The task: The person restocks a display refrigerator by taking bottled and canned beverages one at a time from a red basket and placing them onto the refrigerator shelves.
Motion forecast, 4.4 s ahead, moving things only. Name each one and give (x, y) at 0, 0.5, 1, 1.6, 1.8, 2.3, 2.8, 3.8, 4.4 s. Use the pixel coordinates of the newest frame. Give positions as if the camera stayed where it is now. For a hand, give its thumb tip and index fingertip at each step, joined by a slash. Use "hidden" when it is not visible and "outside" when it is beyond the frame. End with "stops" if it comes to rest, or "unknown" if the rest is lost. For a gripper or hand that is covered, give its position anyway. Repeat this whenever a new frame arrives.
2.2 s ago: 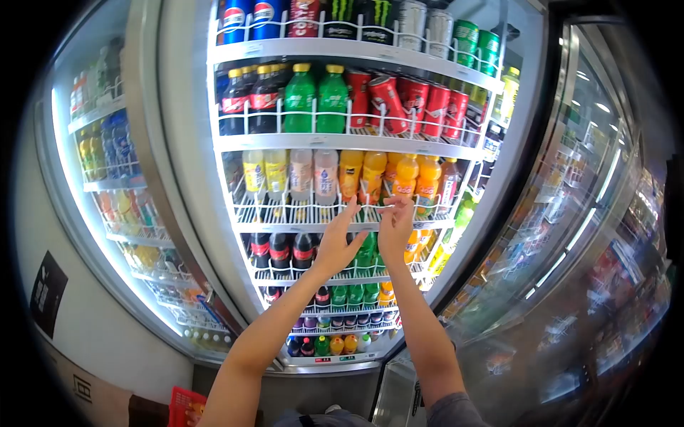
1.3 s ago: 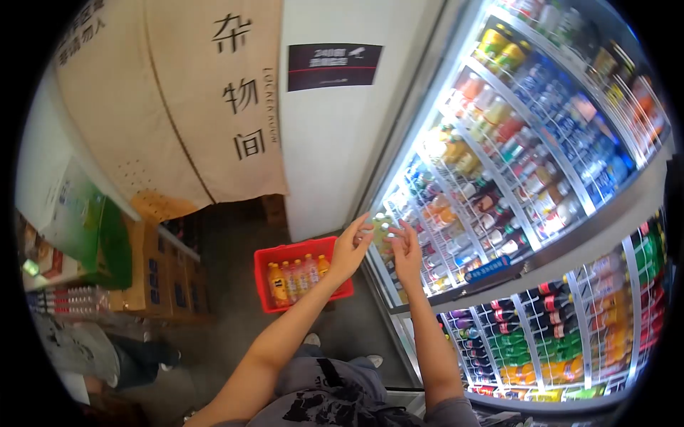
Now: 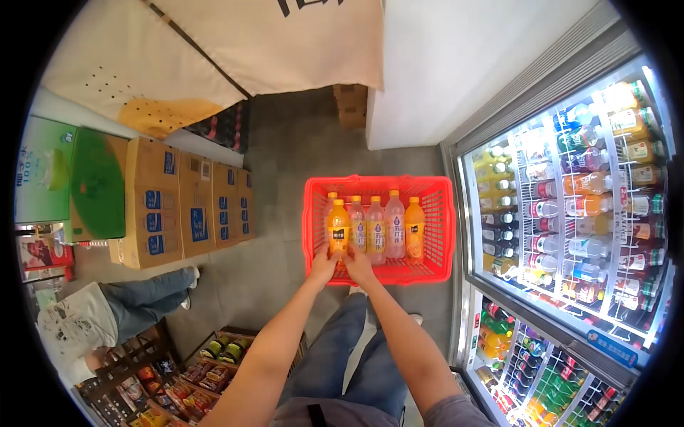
orange juice bottle with black label: (339, 228) (340, 233) (389, 253) (589, 321) (618, 350) hidden hidden hidden hidden
left hand: (336, 253)/(330, 241) (340, 252)/(339, 247) (378, 289)/(372, 263) (573, 391)/(595, 341) unknown
right hand: (343, 254)/(347, 243) (345, 253)/(351, 244) (394, 291)/(409, 259) (587, 387)/(603, 341) unknown

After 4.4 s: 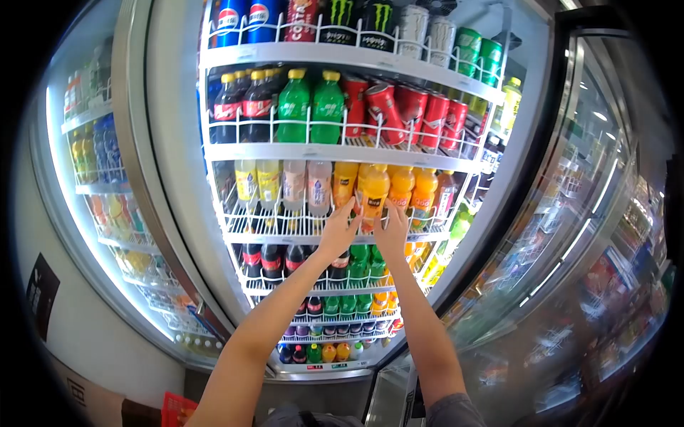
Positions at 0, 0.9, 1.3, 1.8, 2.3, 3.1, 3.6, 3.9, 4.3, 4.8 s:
orange juice bottle with black label: (192, 416) (192, 416) (192, 416) (192, 416) (192, 416) (190, 415) (165, 411) (153, 397) (161, 362) (241, 305)
left hand: (360, 219)/(352, 198) (143, 322)/(140, 310) (122, 386)/(120, 380) outside outside/(199, 425) (196, 425)/(197, 424) (167, 418)/(166, 414) (153, 406)/(151, 398) (156, 379)/(154, 363) (228, 336)/(225, 308)
right hand: (378, 218)/(387, 202) (171, 333)/(164, 317) (138, 378)/(130, 369) (164, 411)/(162, 407) (191, 418)/(190, 412) (197, 423)/(200, 417) (173, 422)/(172, 412) (159, 405)/(158, 394) (160, 379)/(160, 355) (240, 334)/(252, 302)

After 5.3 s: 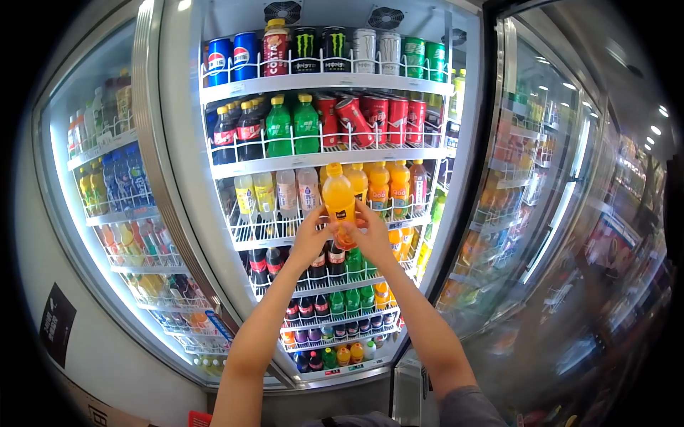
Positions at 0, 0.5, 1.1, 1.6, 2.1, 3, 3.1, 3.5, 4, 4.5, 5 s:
orange juice bottle with black label: (340, 206) (340, 182) (340, 192) stops
left hand: (336, 226)/(330, 206) (336, 197)/(329, 177) (330, 201)/(325, 188) (329, 204)/(323, 191) (290, 246)/(286, 235) (165, 419)/(160, 412) outside outside outside outside outside
right hand: (344, 223)/(356, 200) (345, 197)/(357, 178) (338, 205)/(348, 190) (337, 205)/(347, 194) (311, 239)/(317, 233) (167, 401)/(165, 395) (166, 413)/(164, 407) outside outside outside outside

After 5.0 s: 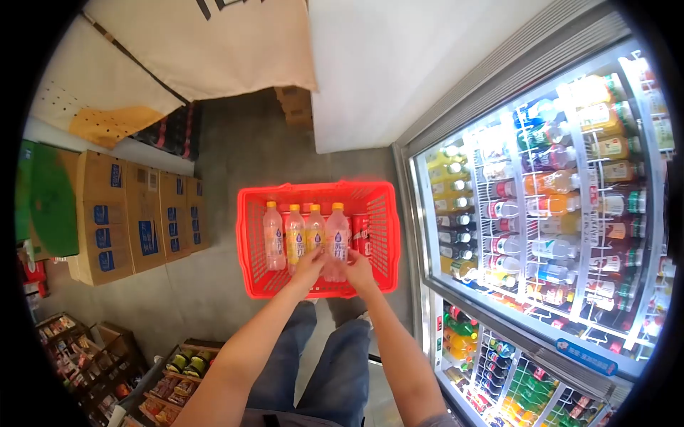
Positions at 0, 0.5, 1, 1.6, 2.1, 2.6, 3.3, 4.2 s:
pale drink bottle with pink label: (337, 242) (348, 287) (552, 407) hidden hidden hidden hidden hidden
left hand: (326, 256)/(324, 248) (339, 312)/(342, 295) outside/(550, 415) unknown
right hand: (335, 261)/(342, 252) (345, 326)/(367, 299) outside/(564, 407) unknown

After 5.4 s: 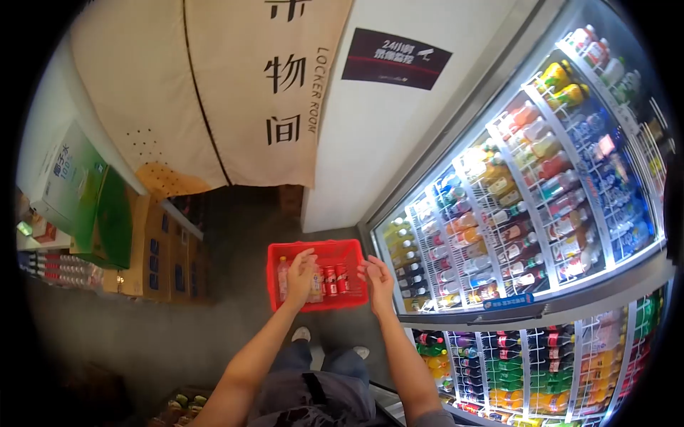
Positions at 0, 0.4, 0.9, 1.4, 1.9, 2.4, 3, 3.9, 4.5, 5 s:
pale drink bottle with yellow label: (315, 283) (315, 283) (315, 283) (316, 281) (334, 282) (420, 272) (564, 322) (607, 358) (616, 329) (606, 325)
left hand: (312, 260)/(314, 252) (297, 290)/(298, 285) (308, 291)/(307, 284) (311, 291)/(308, 286) (335, 284)/(332, 277) (425, 279)/(424, 266) (560, 342)/(573, 318) (596, 367)/(614, 353) (608, 337)/(621, 323) (603, 332)/(609, 322)
right hand: (371, 267)/(370, 258) (340, 276)/(339, 272) (322, 285)/(327, 279) (315, 287)/(322, 286) (332, 294)/(341, 285) (425, 290)/(433, 274) (560, 343)/(570, 331) (600, 371)/(608, 371) (608, 348)/(618, 345) (598, 342)/(609, 339)

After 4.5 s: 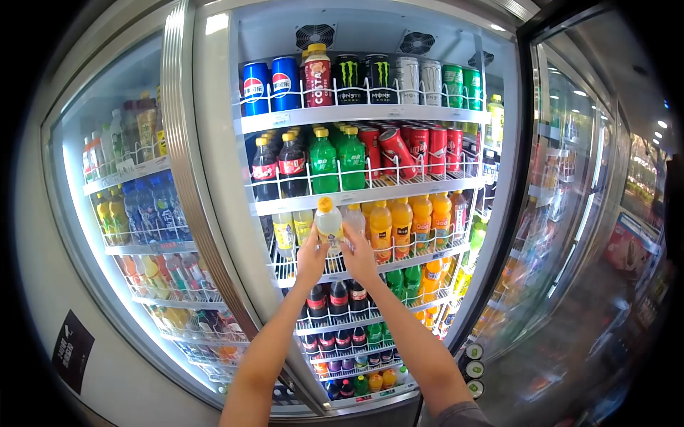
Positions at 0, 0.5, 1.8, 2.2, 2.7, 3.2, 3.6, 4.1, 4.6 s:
left hand: (328, 246)/(317, 222) (326, 248)/(318, 236) (264, 353)/(259, 339) outside/(186, 419) outside outside outside outside outside
right hand: (344, 244)/(347, 224) (338, 256)/(341, 234) (292, 346)/(285, 336) (213, 408)/(209, 402) outside outside outside outside outside

